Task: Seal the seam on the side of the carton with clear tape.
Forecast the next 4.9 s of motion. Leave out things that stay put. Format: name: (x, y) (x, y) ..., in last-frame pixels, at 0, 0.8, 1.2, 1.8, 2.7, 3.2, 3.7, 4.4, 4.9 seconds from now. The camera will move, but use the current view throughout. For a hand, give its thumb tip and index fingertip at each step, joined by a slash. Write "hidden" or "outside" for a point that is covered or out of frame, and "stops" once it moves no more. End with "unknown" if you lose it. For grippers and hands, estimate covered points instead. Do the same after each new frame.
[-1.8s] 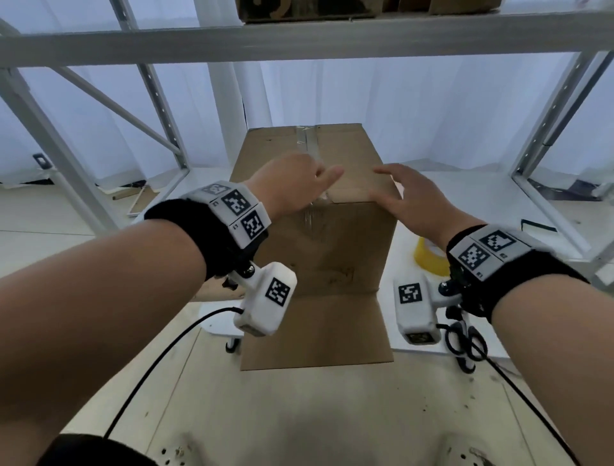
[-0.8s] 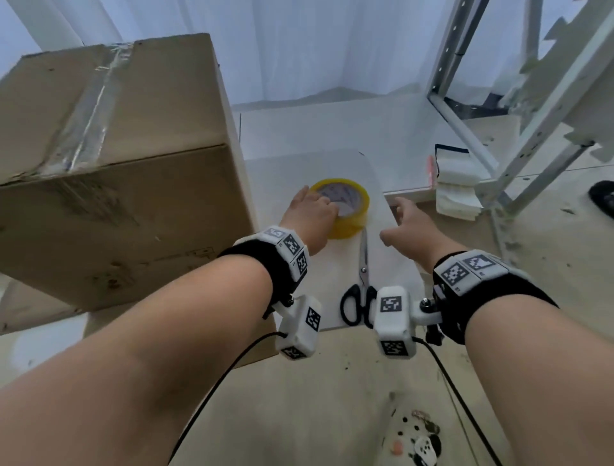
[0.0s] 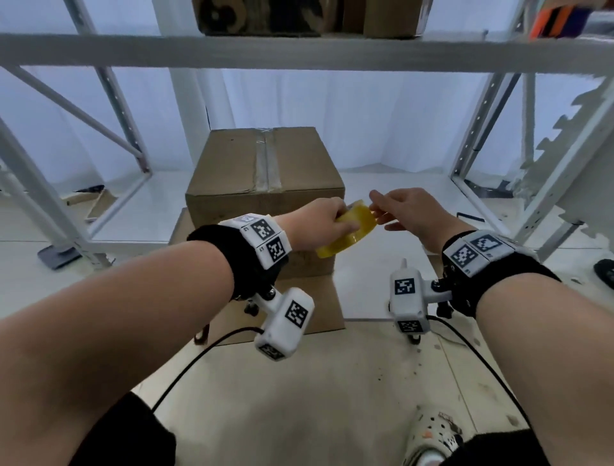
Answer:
yellow roll of clear tape: (346, 230) (261, 253) (265, 256) (246, 266) (265, 292) (250, 269) (243, 225) (230, 206) (239, 223)
left hand: (359, 221)/(350, 220) (269, 238)/(263, 244) (280, 235)/(272, 241) (260, 243)/(245, 245) (277, 254)/(273, 248) (266, 217)/(261, 223) (193, 182)/(191, 192) (155, 179)/(156, 190) (158, 180)/(159, 191)
right hand: (370, 196)/(370, 212) (283, 226)/(285, 231) (289, 220)/(290, 226) (264, 217)/(264, 222) (266, 241)/(269, 246) (267, 260)/(278, 228) (210, 221)/(224, 185) (173, 178)/(194, 172) (189, 205)/(211, 194)

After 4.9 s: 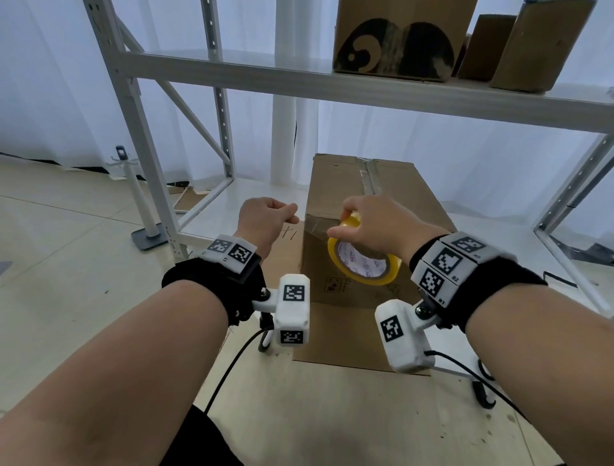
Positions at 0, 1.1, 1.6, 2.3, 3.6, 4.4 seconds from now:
yellow roll of clear tape: (364, 253) (361, 223) (368, 231) (367, 236) (357, 222) (353, 223)
left hand: (295, 201)/(294, 211) (292, 199)/(289, 206) (301, 207)/(300, 216) (291, 201)/(290, 209) (286, 198)/(275, 208) (285, 208)/(274, 216)
right hand: (326, 229)/(341, 221) (333, 221)/(340, 200) (335, 229)/(344, 208) (330, 215)/(342, 204) (327, 219)/(334, 216) (326, 218)/(323, 212)

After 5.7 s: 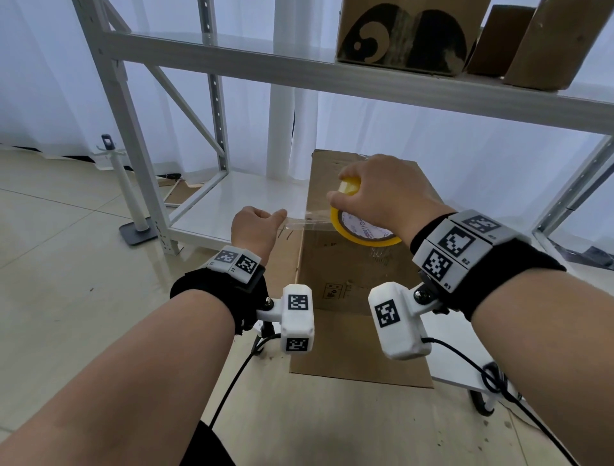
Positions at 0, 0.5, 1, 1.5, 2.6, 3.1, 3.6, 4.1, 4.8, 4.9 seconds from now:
left hand: (282, 207)/(271, 217) (282, 209)/(269, 218) (280, 205)/(270, 213) (284, 213)/(272, 221) (280, 205)/(268, 213) (279, 207)/(269, 215) (280, 209)/(270, 216) (297, 231)/(291, 246) (295, 239)/(294, 249) (299, 238)/(296, 251)
right hand: (327, 191)/(339, 173) (322, 191)/(336, 175) (323, 190)/(337, 174) (321, 190)/(337, 176) (322, 188)/(338, 172) (321, 191)/(337, 177) (319, 191)/(338, 180) (314, 197)/(331, 186) stops

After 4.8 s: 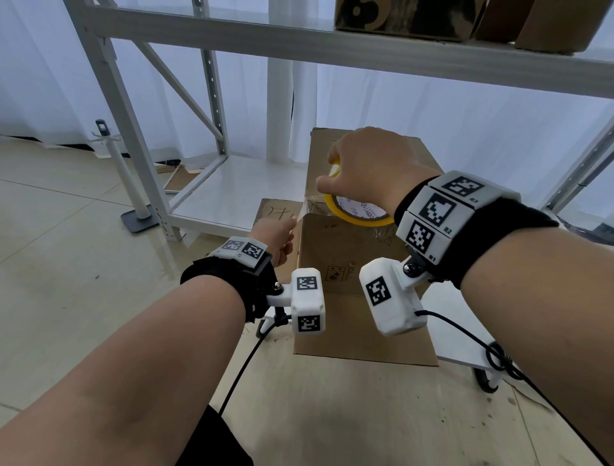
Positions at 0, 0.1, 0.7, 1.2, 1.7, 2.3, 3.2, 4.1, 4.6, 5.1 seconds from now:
yellow roll of clear tape: (361, 196) (361, 196) (361, 197) (362, 198) (363, 196) (370, 191) (369, 190) (406, 186) (404, 198) (404, 198)
left hand: (294, 220)/(294, 230) (298, 219)/(296, 232) (289, 214)/(308, 214) (299, 215)/(325, 201) (296, 222)/(325, 205) (308, 221)/(315, 188) (311, 215)/(319, 188) (312, 210)/(321, 190) (313, 210)/(320, 193) (317, 211)/(315, 206)
right hand: (314, 173)/(333, 162) (314, 175)/(332, 162) (315, 174)/(332, 162) (317, 175)/(334, 160) (317, 174)/(334, 161) (335, 162)/(350, 145) (331, 160)/(334, 148) (362, 158)/(384, 158) (364, 167)/(385, 161) (363, 166)/(385, 162)

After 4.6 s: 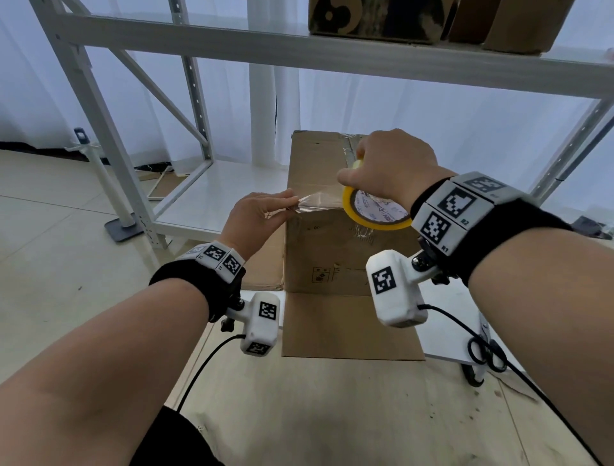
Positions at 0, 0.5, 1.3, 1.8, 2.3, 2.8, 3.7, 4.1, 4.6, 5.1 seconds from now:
yellow roll of clear tape: (378, 199) (378, 199) (375, 200) (399, 202) (393, 200) (400, 197) (398, 175) (418, 201) (415, 202) (421, 194)
left hand: (291, 213)/(297, 196) (294, 214)/(292, 209) (300, 228)/(302, 191) (302, 221)/(303, 192) (325, 224)/(317, 192) (335, 219)/(331, 187) (315, 218)/(317, 200) (329, 227)/(322, 195) (336, 228)/(323, 188) (341, 227)/(333, 185)
right hand: (337, 169)/(359, 163) (337, 168)/(359, 164) (335, 169)/(354, 165) (362, 174)/(383, 178) (369, 171)/(380, 177) (361, 168)/(387, 150) (360, 142)/(393, 146) (383, 172)/(413, 173) (376, 175)/(406, 172) (389, 165)/(411, 140)

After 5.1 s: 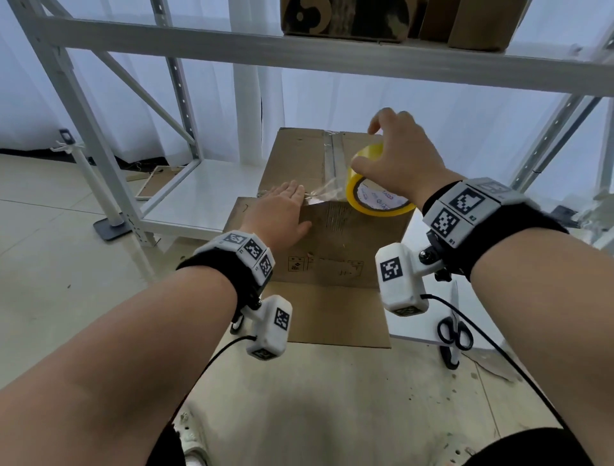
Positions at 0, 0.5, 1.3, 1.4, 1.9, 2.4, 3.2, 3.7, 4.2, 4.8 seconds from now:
yellow roll of clear tape: (381, 184) (376, 175) (389, 188) (389, 188) (388, 189) (386, 190) (372, 189) (374, 188) (406, 197) (395, 199)
large brown cardboard carton: (329, 207) (329, 207) (326, 209) (326, 209) (328, 209) (326, 206) (311, 206) stops
left hand: (312, 217)/(304, 177) (302, 214)/(299, 180) (347, 221)/(332, 187) (346, 219)/(334, 186) (304, 229)/(286, 183) (326, 225)/(328, 182) (308, 211)/(310, 192) (314, 220)/(315, 186) (329, 224)/(322, 184) (277, 212)/(270, 187)
right hand: (349, 157)/(371, 133) (347, 142)/(383, 139) (356, 168)/(389, 155) (354, 168)/(388, 154) (353, 169)/(391, 154) (352, 169)/(390, 151) (339, 157)/(366, 154) (343, 151)/(378, 163) (374, 172)/(400, 173) (364, 174)/(387, 175)

